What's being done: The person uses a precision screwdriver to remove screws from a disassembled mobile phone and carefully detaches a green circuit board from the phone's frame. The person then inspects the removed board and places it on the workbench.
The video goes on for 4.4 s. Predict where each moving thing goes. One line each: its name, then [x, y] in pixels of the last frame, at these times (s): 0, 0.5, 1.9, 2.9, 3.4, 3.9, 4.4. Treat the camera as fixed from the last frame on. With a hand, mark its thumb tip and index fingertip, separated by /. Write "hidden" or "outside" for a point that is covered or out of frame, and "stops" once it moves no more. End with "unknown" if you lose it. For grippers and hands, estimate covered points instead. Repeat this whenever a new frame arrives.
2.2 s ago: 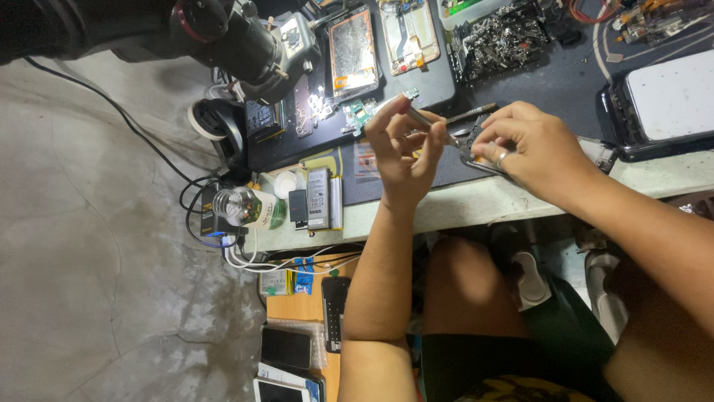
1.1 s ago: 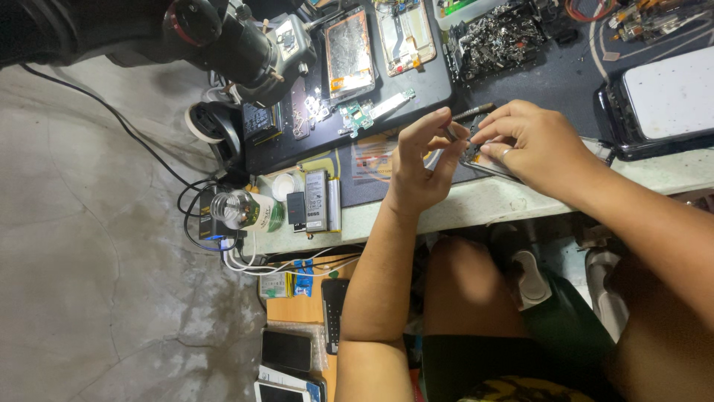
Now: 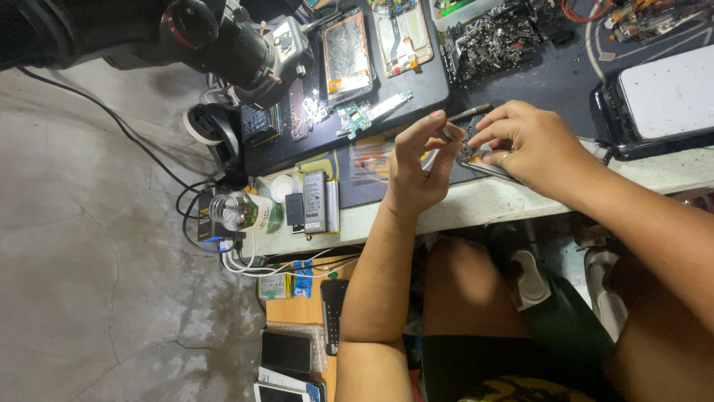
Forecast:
left hand: [457, 141]/[437, 113] [460, 142]/[438, 114] [473, 138]/[441, 113] [465, 141]/[440, 112] [471, 143]/[449, 109] stops
right hand: [481, 162]/[473, 146] [480, 161]/[470, 146] [483, 159]/[471, 146] [495, 155]/[471, 147] [491, 161]/[471, 147] [488, 160]/[472, 149] [484, 161]/[473, 148]

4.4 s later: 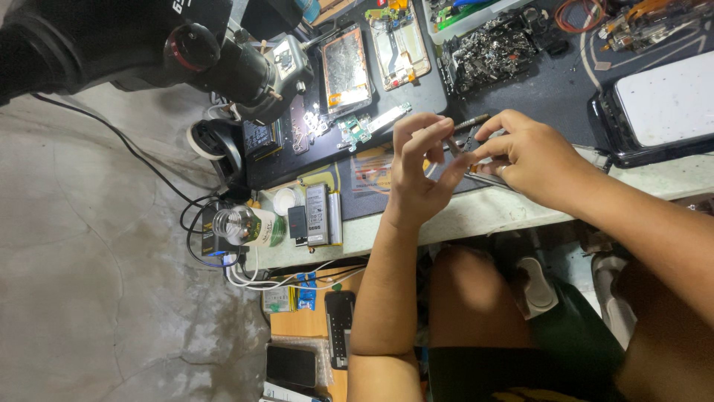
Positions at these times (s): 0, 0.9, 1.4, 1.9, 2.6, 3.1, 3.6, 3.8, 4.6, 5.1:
precision screwdriver with red cap: [453, 145] [456, 139] [442, 138] [436, 137] [437, 135] [412, 124] [428, 144] [425, 160] [425, 175] [413, 179]
disassembled phone frame: [522, 162] [526, 161] [524, 161] [524, 161] [524, 165] [519, 175] [508, 171] [505, 171] [503, 173] [511, 177]
left hand: [470, 154]/[447, 121] [465, 153]/[446, 114] [456, 148]/[426, 116] [452, 147]/[416, 117] [452, 139]/[410, 112] [423, 133]/[395, 95] [428, 153]/[428, 126] [421, 166]/[426, 150] [419, 185]/[423, 168] [497, 210]/[499, 191]
right hand: [484, 171]/[472, 159] [487, 172]/[472, 159] [486, 173]/[469, 161] [477, 170]/[474, 162] [477, 151]/[474, 148] [506, 133]/[495, 128] [513, 217]/[520, 196] [515, 207]/[517, 194] [518, 208]/[522, 195] [535, 214]/[530, 205]

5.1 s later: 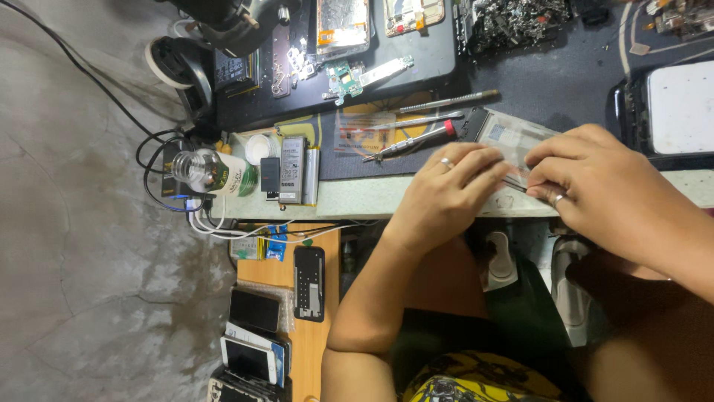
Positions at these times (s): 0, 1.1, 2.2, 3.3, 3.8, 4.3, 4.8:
left hand: [499, 185]/[506, 165] [503, 167]/[499, 166] [497, 134]/[496, 119] [494, 135]/[510, 120] [504, 147]/[506, 140] [559, 188]/[546, 181] [562, 193]/[551, 185]
right hand: [537, 194]/[533, 183] [546, 167]/[545, 153] [530, 155]/[541, 147] [544, 169]/[532, 143] [566, 161]/[538, 146] stops

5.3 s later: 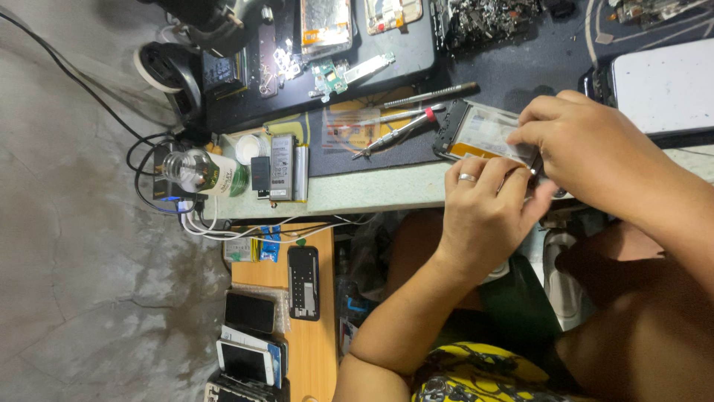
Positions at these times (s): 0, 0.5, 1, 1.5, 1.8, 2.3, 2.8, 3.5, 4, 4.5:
orange flex cable: [475, 152] [462, 148] [457, 148] [470, 150] [461, 152] [452, 151] [447, 139] [447, 140] [442, 128] [472, 129]
left hand: [549, 188]/[528, 172] [536, 174]/[522, 166] [521, 164]/[514, 157] [466, 130]/[463, 138] [451, 128]/[455, 138] [425, 129]/[435, 135] [417, 122]/[429, 132] [419, 116]/[432, 126] [404, 130]/[405, 136] [435, 153]/[432, 147]
right hand: [548, 149]/[518, 136] [546, 155]/[514, 138] [546, 153]/[516, 137] [547, 160]/[516, 142] [538, 159]/[512, 142] [496, 151]/[513, 147] [494, 140]/[468, 124] [469, 135]/[457, 128] [466, 139]/[455, 131] [486, 142]/[477, 136]

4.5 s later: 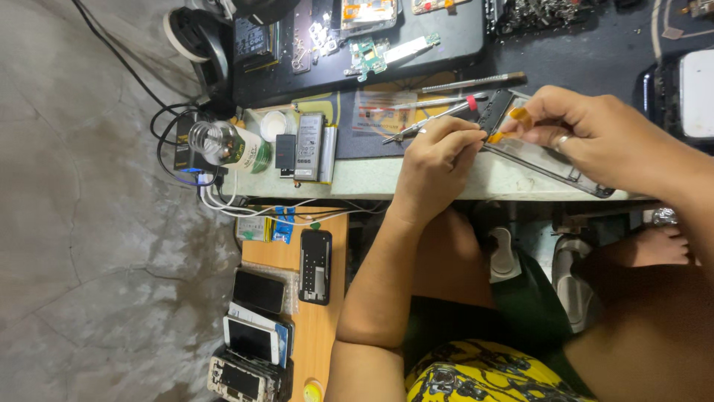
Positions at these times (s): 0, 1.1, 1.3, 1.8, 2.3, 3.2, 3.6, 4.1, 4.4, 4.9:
metal craft knife: [469, 83] [469, 83] [469, 83] [486, 76] [484, 64] [424, 172] [424, 174] [425, 171] [428, 164] [448, 208]
left hand: [481, 141]/[480, 134] [479, 139]/[481, 134] [473, 138]/[473, 133] [443, 89]/[451, 78] [458, 72]/[453, 73] [453, 166]/[444, 155] [451, 175]/[445, 159] [453, 167]/[445, 156] [460, 163]/[453, 153] [469, 190]/[469, 186]

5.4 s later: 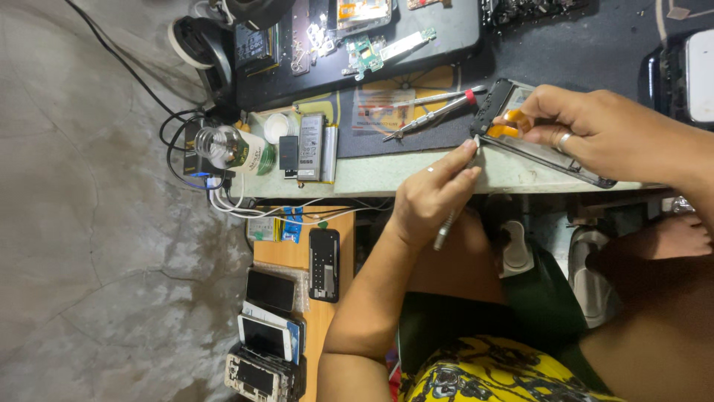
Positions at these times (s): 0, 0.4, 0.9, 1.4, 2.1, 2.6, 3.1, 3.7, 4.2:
metal craft knife: [457, 201] [432, 184] [449, 202] [421, 184] [460, 211] [448, 198] [420, 163] [488, 215] [448, 191]
orange flex cable: [512, 122] [515, 117] [517, 120] [519, 124] [515, 125] [514, 125] [514, 124] [510, 132] [505, 136]
left hand: [472, 170]/[470, 168] [461, 163]/[457, 158] [467, 180]/[456, 179] [463, 150]/[457, 148] [476, 177]/[473, 167] [475, 164]/[468, 163] [462, 153]/[453, 147] [490, 168]/[486, 177] [456, 169]/[456, 168]
right hand: [525, 138]/[523, 126] [530, 135]/[517, 106] [525, 134]/[536, 119] [526, 138]/[533, 125] [522, 142]/[527, 126] [525, 143]/[517, 121] [526, 143]/[512, 116] [531, 151]/[508, 117] [525, 151]/[503, 121]

